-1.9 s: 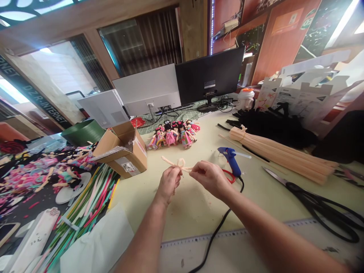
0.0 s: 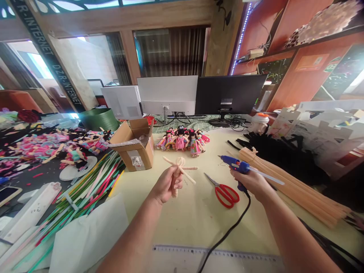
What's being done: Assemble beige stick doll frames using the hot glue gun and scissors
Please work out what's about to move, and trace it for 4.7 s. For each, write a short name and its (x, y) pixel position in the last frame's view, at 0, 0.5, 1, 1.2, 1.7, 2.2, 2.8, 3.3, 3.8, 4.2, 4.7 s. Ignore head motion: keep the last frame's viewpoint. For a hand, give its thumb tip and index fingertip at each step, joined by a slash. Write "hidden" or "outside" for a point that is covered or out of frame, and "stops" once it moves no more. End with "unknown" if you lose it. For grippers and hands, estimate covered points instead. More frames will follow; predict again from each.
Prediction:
blue hot glue gun: (238, 167) (219, 175) (215, 178) (215, 178) (214, 178) (215, 179) (215, 179) (218, 176) (222, 173) stops
left hand: (180, 166)/(179, 174) (181, 166)/(182, 174) (182, 167)/(184, 175) (183, 168)/(183, 176) (183, 167)/(183, 176) (183, 168)/(182, 176) (183, 168)/(182, 176) (182, 167)/(184, 175) (183, 170)/(182, 181) stops
right hand: (230, 170)/(229, 170) (209, 180)/(211, 184) (205, 182)/(215, 189) stops

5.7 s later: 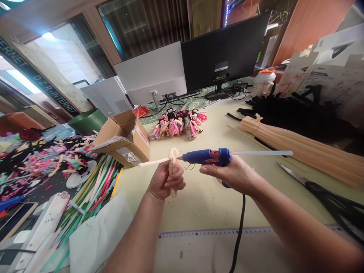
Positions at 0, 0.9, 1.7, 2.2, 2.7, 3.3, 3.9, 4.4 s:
beige pipe-cleaner doll frame: (172, 163) (173, 163) (169, 158) (165, 157) (170, 158) (173, 159) (179, 160) (180, 160)
blue hot glue gun: (211, 157) (212, 157) (238, 143) (232, 148) stops
left hand: (175, 159)/(174, 172) (175, 159)/(175, 172) (168, 155)/(171, 167) (163, 153)/(166, 163) (169, 156)/(175, 165) (174, 158)/(174, 162) (174, 162)/(176, 166) (177, 159)/(184, 165)
right hand: (199, 167)/(193, 160) (199, 167)/(193, 159) (227, 145)/(234, 153) (235, 166)/(241, 163) (182, 167)/(183, 168) (192, 156)/(192, 161) (194, 160)/(195, 163) (193, 159)/(195, 162)

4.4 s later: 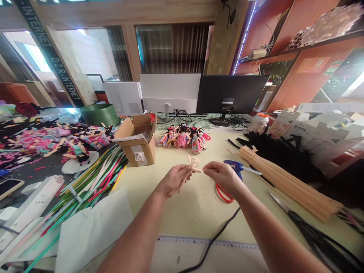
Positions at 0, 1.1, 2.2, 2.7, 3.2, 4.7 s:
right hand: (205, 170)/(204, 173) (203, 174)/(204, 179) (202, 174)/(204, 179) (202, 175)/(204, 181) (203, 175)/(206, 180) (223, 172)/(222, 180)

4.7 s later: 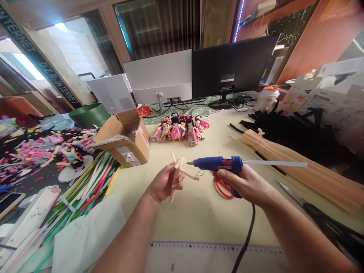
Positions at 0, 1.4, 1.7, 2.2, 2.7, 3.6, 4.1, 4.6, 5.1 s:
blue hot glue gun: (223, 164) (216, 169) (217, 169) (218, 169) (221, 166) (219, 168) (220, 168) (223, 166) (235, 156)
left hand: (178, 164)/(181, 169) (181, 166)/(183, 174) (181, 166)/(183, 174) (181, 166)/(182, 175) (177, 166)/(177, 175) (178, 167)/(178, 179) (178, 167)/(178, 179) (178, 167)/(179, 177) (176, 164)/(179, 168)
right hand: (215, 170)/(217, 178) (208, 176)/(212, 181) (208, 176)/(210, 180) (208, 175)/(215, 182) (212, 171)/(217, 179) (210, 175)/(219, 183) (210, 174)/(209, 177) (214, 171)/(216, 178) (229, 158)/(234, 166)

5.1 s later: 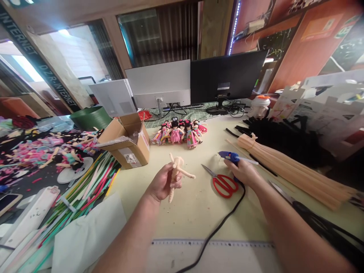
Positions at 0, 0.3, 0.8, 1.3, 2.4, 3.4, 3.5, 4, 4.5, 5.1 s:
beige pipe-cleaner doll frame: (176, 169) (173, 168) (179, 171) (180, 171) (185, 161) (190, 164) stops
left hand: (176, 164)/(179, 168) (174, 161)/(175, 167) (179, 166)/(177, 171) (186, 177)/(181, 172) (188, 162)/(183, 159) (189, 164)/(189, 165) (189, 164)/(188, 165) (190, 164)/(189, 165) (190, 163)/(192, 165) (189, 164)/(189, 169)
right hand: (225, 160)/(230, 168) (231, 174)/(244, 182) (188, 176)/(193, 181) (198, 172)/(199, 177) (196, 167)/(198, 171) (200, 168)/(201, 172) (200, 168)/(202, 172) (201, 167)/(203, 172) (199, 167)/(201, 172) (198, 168)/(202, 174)

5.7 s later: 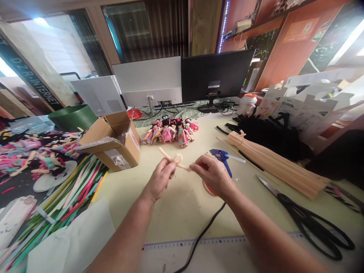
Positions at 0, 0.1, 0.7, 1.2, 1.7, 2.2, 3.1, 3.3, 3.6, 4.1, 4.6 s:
beige pipe-cleaner doll frame: (176, 163) (171, 160) (161, 158) (165, 160) (172, 164) stops
blue hot glue gun: (222, 157) (222, 157) (221, 156) (219, 148) (214, 162) (208, 168) (204, 170) stops
left hand: (177, 161)/(177, 166) (172, 159)/(172, 163) (160, 154)/(162, 157) (165, 156)/(168, 158) (171, 160)/(177, 161) (172, 160)/(175, 166) stops
right hand: (192, 165)/(198, 171) (197, 167)/(206, 175) (215, 159)/(222, 165) (208, 151)/(208, 156) (207, 169)/(209, 173) (198, 174)/(209, 177) stops

